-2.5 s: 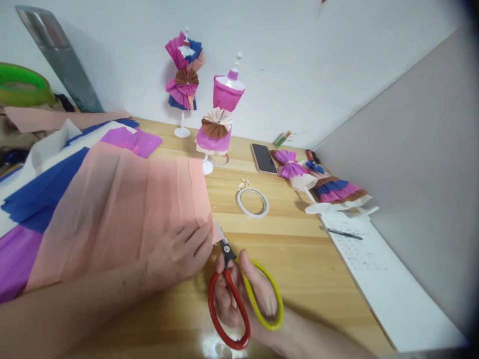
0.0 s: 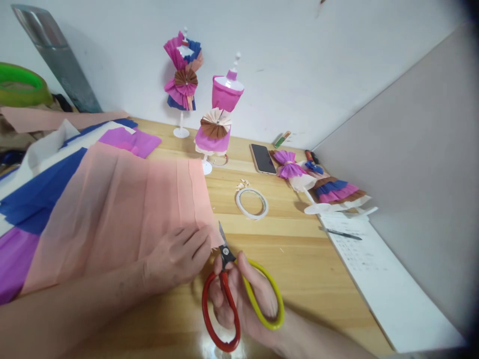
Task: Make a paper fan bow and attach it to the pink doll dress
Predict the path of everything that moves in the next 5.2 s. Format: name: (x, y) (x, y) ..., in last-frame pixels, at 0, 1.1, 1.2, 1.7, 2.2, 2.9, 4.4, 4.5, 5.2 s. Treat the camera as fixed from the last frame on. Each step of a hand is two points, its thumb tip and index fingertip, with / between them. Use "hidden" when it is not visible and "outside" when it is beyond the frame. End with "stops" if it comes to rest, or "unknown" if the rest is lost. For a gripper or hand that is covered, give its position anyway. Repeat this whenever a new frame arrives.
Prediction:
scissors with red and yellow handles: (233, 274) (237, 271) (237, 271) (237, 267) (237, 265) (232, 254) (237, 255) (236, 255) (273, 210)
large peach crepe paper sheet: (129, 209) (129, 209) (128, 209) (129, 211) (127, 213) (125, 213) (150, 217) (149, 217) (150, 193)
left hand: (205, 245)/(208, 245) (206, 255)/(210, 250) (207, 254)/(210, 249) (206, 251)/(208, 250) (206, 254)/(208, 254) (205, 250)/(205, 251) (190, 165)/(189, 162) (188, 165)/(186, 162) (140, 105)/(136, 107)
right hand: (238, 247)/(216, 271) (239, 243)/(221, 261) (240, 244)/(222, 261) (239, 240)/(217, 260) (239, 236)/(219, 264) (232, 224)/(220, 258) (232, 231)/(219, 253) (231, 231)/(218, 253) (263, 212)/(261, 233)

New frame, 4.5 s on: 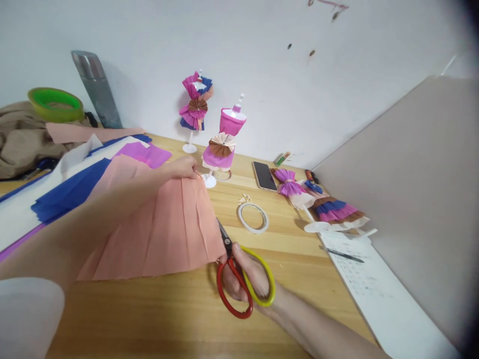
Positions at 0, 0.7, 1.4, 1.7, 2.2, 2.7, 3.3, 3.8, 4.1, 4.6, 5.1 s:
scissors with red and yellow handles: (237, 265) (271, 221) (292, 233) (294, 230) (290, 232) (284, 230) (277, 237) (271, 238) (269, 234) (261, 233) (252, 226)
large peach crepe paper sheet: (156, 224) (164, 201) (185, 216) (184, 215) (180, 211) (181, 218) (183, 227) (183, 234) stops
left hand: (195, 178)/(194, 175) (164, 129)/(160, 129) (149, 126)/(149, 122) (148, 136)/(155, 135) (156, 138)/(160, 135) (166, 168)/(169, 158) (172, 176)/(189, 157) (194, 201)/(193, 206) (190, 203)/(189, 210) (196, 206)/(193, 215) (190, 201)/(190, 206)
right hand: (233, 241)/(220, 263) (261, 221)/(260, 243) (288, 256)/(289, 252) (283, 248)/(292, 248) (278, 250)/(282, 246) (272, 246)/(275, 243) (263, 251)/(272, 249) (259, 254)/(269, 249) (272, 263)/(257, 248) (249, 249)/(248, 246) (242, 233)/(243, 237)

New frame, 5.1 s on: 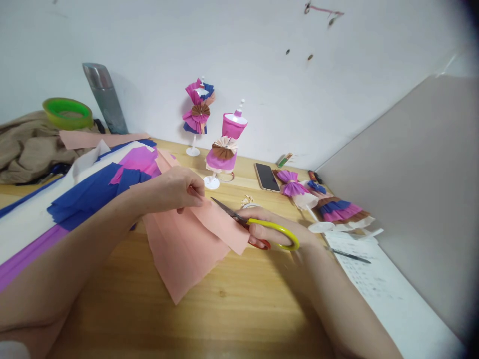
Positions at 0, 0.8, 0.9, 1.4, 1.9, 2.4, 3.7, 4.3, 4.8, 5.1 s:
left hand: (195, 202)/(195, 207) (190, 196)/(189, 201) (190, 197)/(189, 202) (187, 196)/(189, 202) (191, 197)/(189, 203) (194, 201)/(192, 209) (189, 198)/(187, 204) (194, 204)/(190, 210) (191, 199)/(193, 203) (186, 194)/(186, 202)
right hand: (246, 232)/(247, 237) (248, 236)/(251, 237) (250, 238)/(250, 237) (247, 240)/(251, 236) (249, 243)/(251, 238) (249, 240)/(248, 238) (251, 244)/(251, 238) (248, 239)/(253, 236) (248, 237)/(255, 234) (255, 240)/(255, 234)

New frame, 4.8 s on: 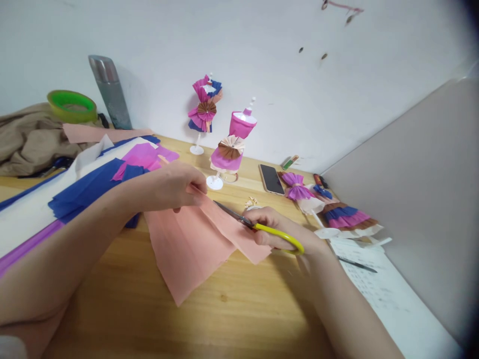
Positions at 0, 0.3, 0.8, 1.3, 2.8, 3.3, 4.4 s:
left hand: (195, 199)/(197, 203) (191, 194)/(191, 202) (194, 197)/(192, 205) (194, 203)/(191, 207) (190, 195)/(187, 202) stops

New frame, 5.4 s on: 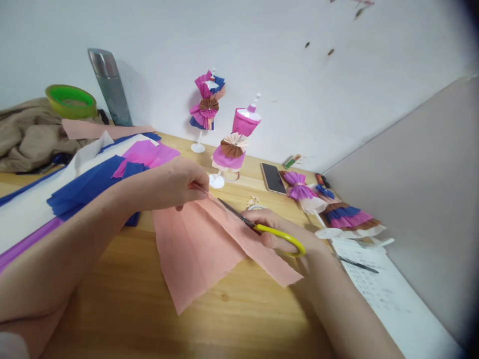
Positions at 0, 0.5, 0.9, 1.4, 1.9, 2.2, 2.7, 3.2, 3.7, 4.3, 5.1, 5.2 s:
scissors with red and yellow handles: (261, 228) (262, 225) (265, 222) (268, 221) (267, 223) (267, 225) (268, 225) (269, 225) (267, 221) stops
left hand: (197, 195)/(193, 202) (190, 188)/(198, 187) (198, 177)/(199, 181) (206, 175)/(201, 181) (208, 173)/(201, 179) (210, 175)/(200, 180) (208, 173)/(206, 180) (211, 176)/(208, 182) (211, 174)/(210, 181) (215, 178)/(211, 183) (218, 181)/(214, 187) (218, 181)/(215, 187)
right hand: (265, 239)/(256, 239) (262, 236)/(260, 237) (260, 232)/(257, 235) (266, 229)/(254, 232) unknown

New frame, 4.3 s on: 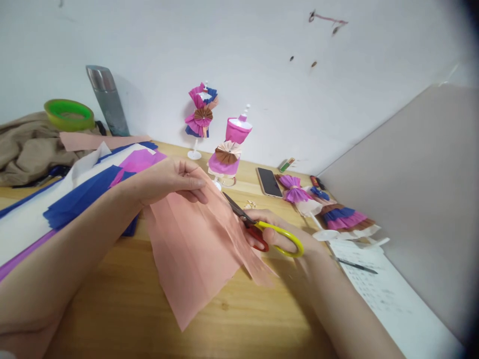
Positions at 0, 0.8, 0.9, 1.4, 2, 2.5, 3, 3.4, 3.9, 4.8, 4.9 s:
large peach crepe paper sheet: (195, 245) (198, 249) (197, 249) (201, 252) (202, 251) (203, 256) (203, 255) (204, 258) (206, 258) stops
left hand: (210, 185)/(207, 190) (213, 188)/(210, 194) (213, 189)/(210, 195) (219, 196)/(211, 201) (215, 191)/(214, 197) (220, 201)/(216, 206) (217, 198)/(215, 205) (225, 207)/(218, 210) (222, 204)/(216, 208) (223, 207)/(217, 213) (222, 206)/(217, 212)
right hand: (248, 238)/(255, 239) (260, 233)/(254, 236) (256, 237)/(254, 238) (251, 240)/(256, 237) (262, 232)/(254, 236) (261, 235)/(248, 238) (260, 232)/(250, 236) (262, 233)/(247, 238) (259, 231)/(248, 236) (257, 226)/(249, 234) (256, 226)/(249, 234)

